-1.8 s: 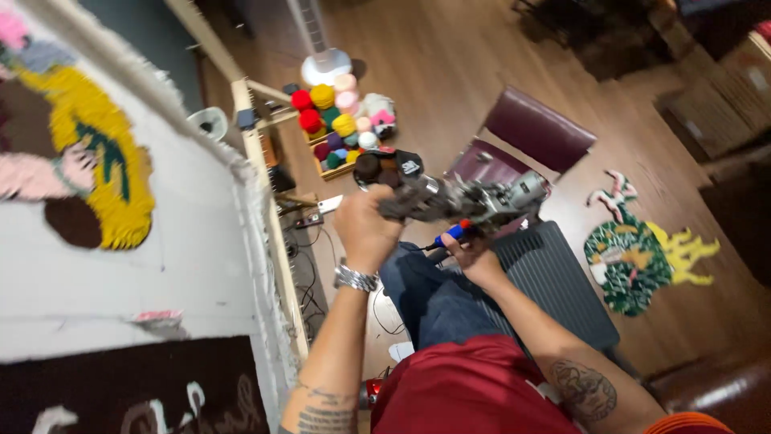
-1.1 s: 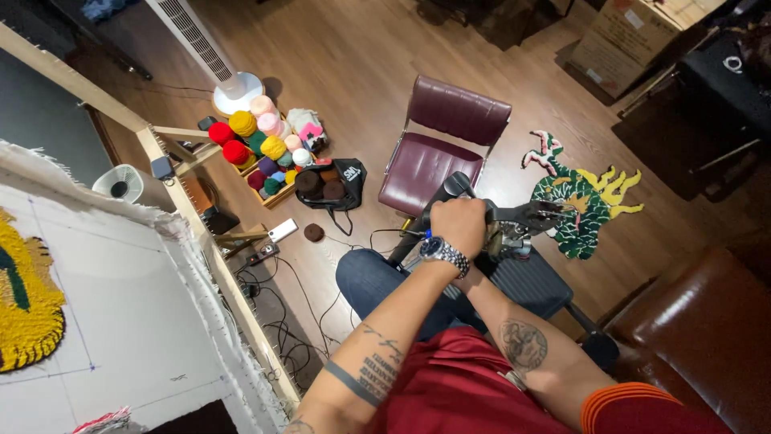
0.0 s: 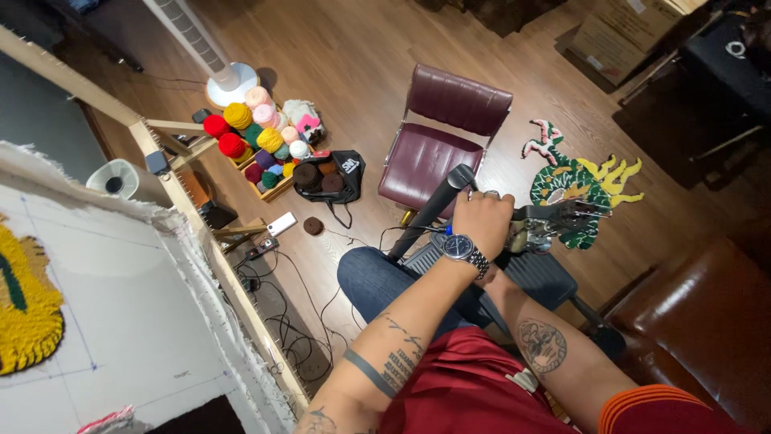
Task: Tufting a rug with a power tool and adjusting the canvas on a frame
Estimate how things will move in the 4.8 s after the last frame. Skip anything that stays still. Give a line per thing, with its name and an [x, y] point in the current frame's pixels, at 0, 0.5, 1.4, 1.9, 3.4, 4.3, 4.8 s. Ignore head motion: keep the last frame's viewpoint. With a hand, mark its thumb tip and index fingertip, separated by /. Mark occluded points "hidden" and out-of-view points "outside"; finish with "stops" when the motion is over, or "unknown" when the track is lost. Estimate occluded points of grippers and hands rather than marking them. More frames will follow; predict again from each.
silver and blue tufting gun: [540, 227] [522, 241] [522, 241] hidden hidden hidden hidden
white tufting canvas with designs: [102, 338] [102, 338] [102, 338] [102, 338] hidden outside hidden
left hand: [501, 215]/[502, 206] [426, 239]/[409, 198] [227, 296]/[233, 295] outside unknown
right hand: [470, 255]/[480, 259] [438, 253]/[448, 260] [268, 266]/[273, 267] outside unknown

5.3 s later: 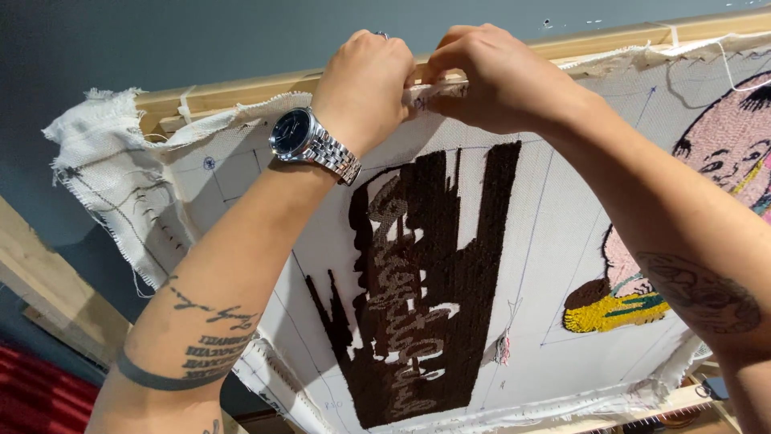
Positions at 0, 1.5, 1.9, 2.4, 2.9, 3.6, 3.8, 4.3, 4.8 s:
left hand: [404, 107]/[393, 93] [375, 96]/[390, 94] [395, 114]/[376, 91] [370, 105]/[377, 95] [349, 105]/[366, 103] [351, 102]/[371, 91] [348, 105]/[368, 97] [372, 120]/[356, 87] [340, 108]/[342, 111]
right hand: [425, 103]/[442, 97] [446, 80]/[430, 79] [424, 95]/[411, 83] [407, 105]/[401, 100] [421, 93]/[404, 87] [418, 92]/[411, 90] [415, 94]/[410, 91] [420, 87]/[412, 84] [382, 107]/[377, 96]

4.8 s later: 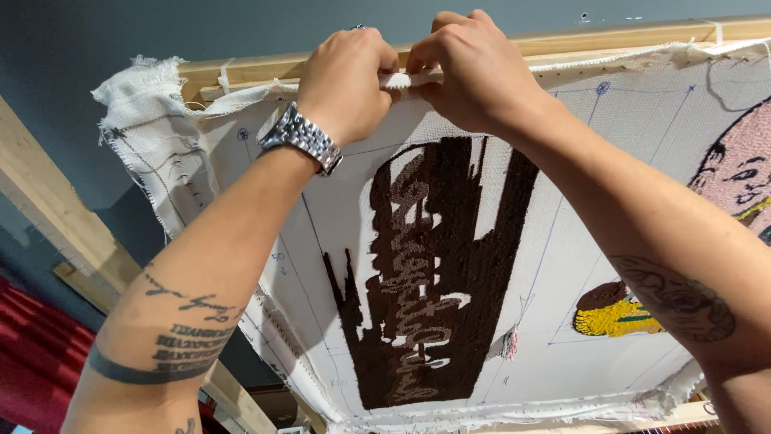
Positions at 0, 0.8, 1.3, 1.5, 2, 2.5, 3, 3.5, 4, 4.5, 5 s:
white tufting canvas with designs: [504, 236] [495, 226] [500, 228] [500, 227] [496, 227] [489, 230] [482, 235] [478, 234] [471, 232] [466, 222] [458, 223]
left hand: [374, 91]/[377, 94] [367, 91]/[383, 82] [360, 97]/[354, 102] [347, 96]/[343, 100] [348, 90]/[359, 91] [346, 101]/[354, 90] [329, 110]/[329, 88] [302, 106]/[318, 104] [299, 98]/[311, 94] [301, 85]/[318, 83] [302, 83]/[306, 84]
right hand: [416, 92]/[412, 81] [430, 73]/[420, 76] [434, 78]/[427, 77] [430, 80]/[425, 75] [425, 79]/[427, 76] [407, 155]/[408, 64] [363, 109]/[366, 86] [377, 94]/[359, 89] [379, 91]/[358, 81] [382, 84]/[369, 82] [317, 90]/[353, 76]

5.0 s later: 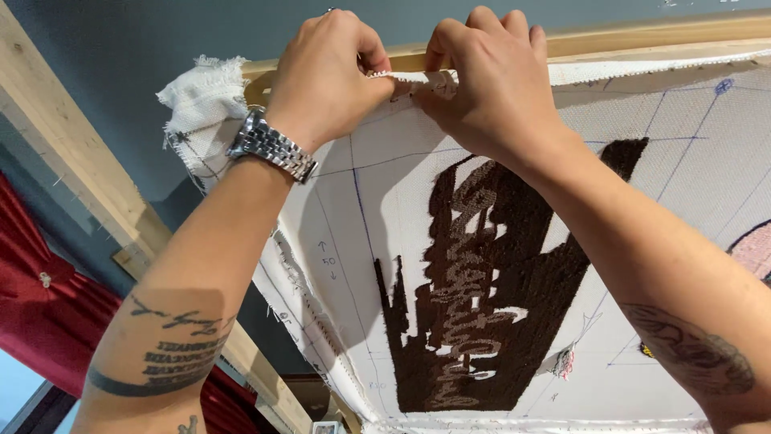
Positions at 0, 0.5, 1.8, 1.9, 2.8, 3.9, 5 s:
white tufting canvas with designs: [561, 251] [560, 256] [550, 255] [550, 257] [559, 255] outside outside
left hand: [377, 83]/[381, 84] [341, 103]/[358, 107] [347, 86]/[365, 83] [372, 83]/[365, 76] [412, 179]/[381, 115] [471, 259]/[457, 201] [549, 244]/[538, 178]
right hand: [395, 91]/[435, 74] [384, 103]/[399, 92] [417, 84]/[412, 79] [415, 89]/[413, 81] [420, 98]/[425, 75] [501, 248]/[529, 195] outside

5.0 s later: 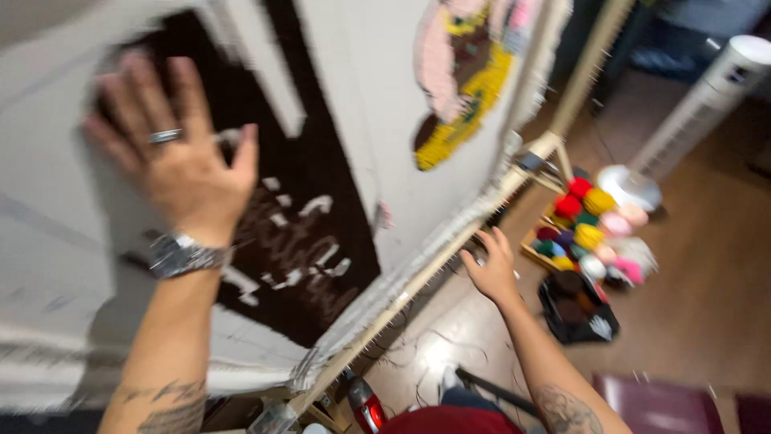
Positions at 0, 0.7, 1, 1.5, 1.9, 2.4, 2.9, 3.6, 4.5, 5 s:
silver and blue tufting gun: hidden outside outside outside outside [624, 361] [513, 307] [480, 250] [454, 171] [470, 202]
left hand: [255, 124]/[180, 57] outside/[673, 420] outside outside outside [538, 330]/[527, 339] [452, 315]/[442, 322] [412, 265]/[403, 282] [401, 204]/[394, 221] [411, 234]/[407, 244]
right hand: [465, 253]/[476, 235] [637, 371]/[646, 356] outside outside outside [618, 415]/[629, 402] [542, 351]/[553, 327] [537, 291]/[542, 300] [528, 220]/[524, 185] [518, 251]/[517, 237]

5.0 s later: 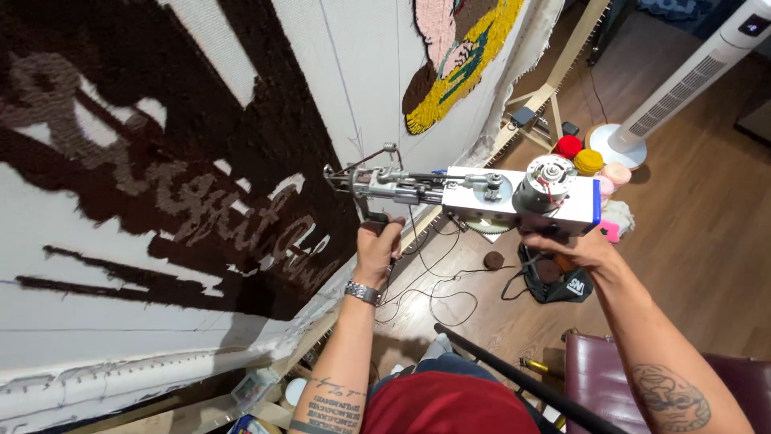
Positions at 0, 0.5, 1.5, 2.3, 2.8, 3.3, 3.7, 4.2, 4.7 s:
silver and blue tufting gun: [476, 193] [468, 255] [470, 292] [480, 277] [473, 291] [434, 314] [426, 385] hidden hidden
left hand: [403, 221]/[398, 232] [421, 254]/[419, 267] [416, 286]/[403, 300] [415, 285]/[424, 276] [389, 301]/[407, 302] [389, 258]/[386, 258] [358, 256]/[377, 251] [239, 260]/[263, 221] [172, 269]/[207, 258]
right hand: [523, 243]/[522, 226] [542, 273]/[535, 278] [583, 292]/[547, 264] [589, 272]/[551, 247] [577, 286]/[544, 261] [488, 338]/[506, 311] [495, 360]/[503, 336] [491, 423]/[470, 367] outside/[390, 420]

